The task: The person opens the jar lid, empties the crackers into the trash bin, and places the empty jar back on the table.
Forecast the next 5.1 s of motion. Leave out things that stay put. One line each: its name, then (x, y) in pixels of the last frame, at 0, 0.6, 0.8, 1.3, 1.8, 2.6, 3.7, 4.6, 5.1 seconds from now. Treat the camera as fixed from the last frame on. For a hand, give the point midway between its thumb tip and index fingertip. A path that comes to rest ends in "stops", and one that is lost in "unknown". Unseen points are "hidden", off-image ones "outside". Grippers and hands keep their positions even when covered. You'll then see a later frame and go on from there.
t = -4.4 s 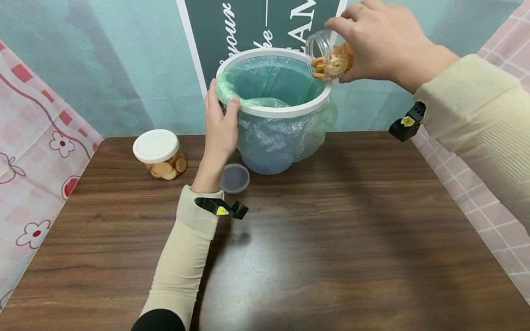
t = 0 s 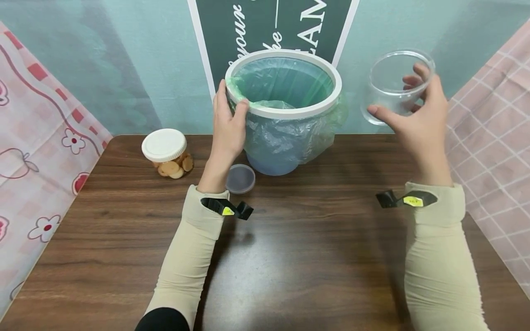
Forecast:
clear plastic jar: (396, 87) (388, 117) (382, 126) (377, 136) (372, 146) (368, 150) stops
right hand: (401, 85) (393, 114) (389, 122) (386, 131) (380, 140) (378, 145) (420, 107) (306, 155) (240, 181)

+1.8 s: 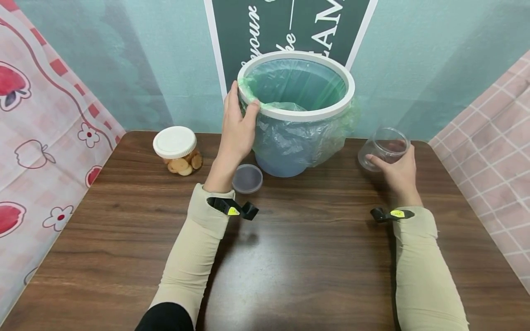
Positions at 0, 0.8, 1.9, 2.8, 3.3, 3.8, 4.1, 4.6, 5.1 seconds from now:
left hand: (249, 87) (249, 88) (206, 106) (152, 144) (158, 146) (156, 146) (159, 148) (157, 151) (160, 147)
right hand: (392, 145) (390, 150) (436, 114) (316, 158) (249, 181) (216, 170) (211, 165) (203, 164) (196, 160)

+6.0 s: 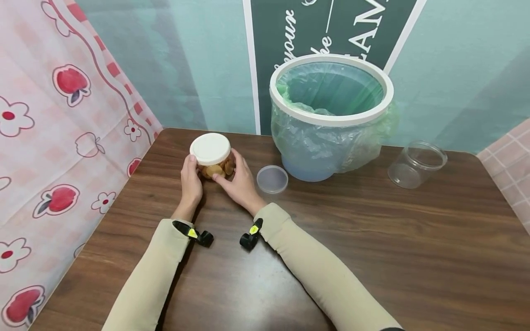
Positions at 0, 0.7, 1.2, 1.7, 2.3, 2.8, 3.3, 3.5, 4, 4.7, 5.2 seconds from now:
clear plastic jar of crackers: (214, 165) (220, 181) (233, 192) (253, 200) (287, 210) (302, 201) (303, 198) (307, 200) stops
white round jar lid: (210, 148) (215, 165) (230, 177) (250, 185) (288, 196) (304, 185) (305, 183) (310, 186) stops
left hand: (197, 153) (202, 168) (217, 174) (238, 182) (275, 191) (291, 182) (294, 179) (299, 178) (308, 183) stops
right hand: (225, 161) (232, 182) (245, 195) (266, 202) (294, 205) (310, 197) (313, 195) stops

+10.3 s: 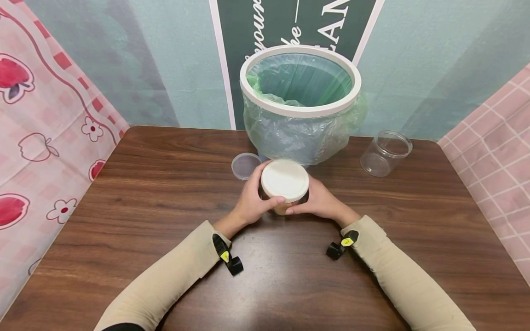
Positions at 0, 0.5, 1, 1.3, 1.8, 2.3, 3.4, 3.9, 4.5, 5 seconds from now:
white round jar lid: (285, 180) (285, 180) (284, 179) (284, 178) (284, 178) (286, 173) (262, 171) (244, 167) (228, 161) (214, 155)
left hand: (283, 178) (283, 177) (282, 177) (283, 177) (282, 175) (281, 172) (260, 169) (241, 166) (227, 161) (214, 155)

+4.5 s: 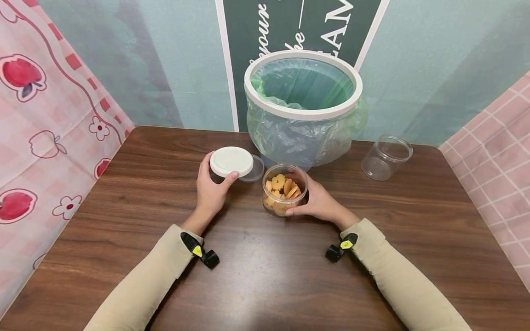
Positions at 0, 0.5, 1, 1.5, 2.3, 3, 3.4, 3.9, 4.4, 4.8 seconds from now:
white round jar lid: (231, 162) (217, 156) (215, 158) (216, 160) (218, 161) (223, 162) stops
left hand: (230, 161) (217, 156) (216, 156) (216, 157) (217, 160) (223, 163) (224, 165) stops

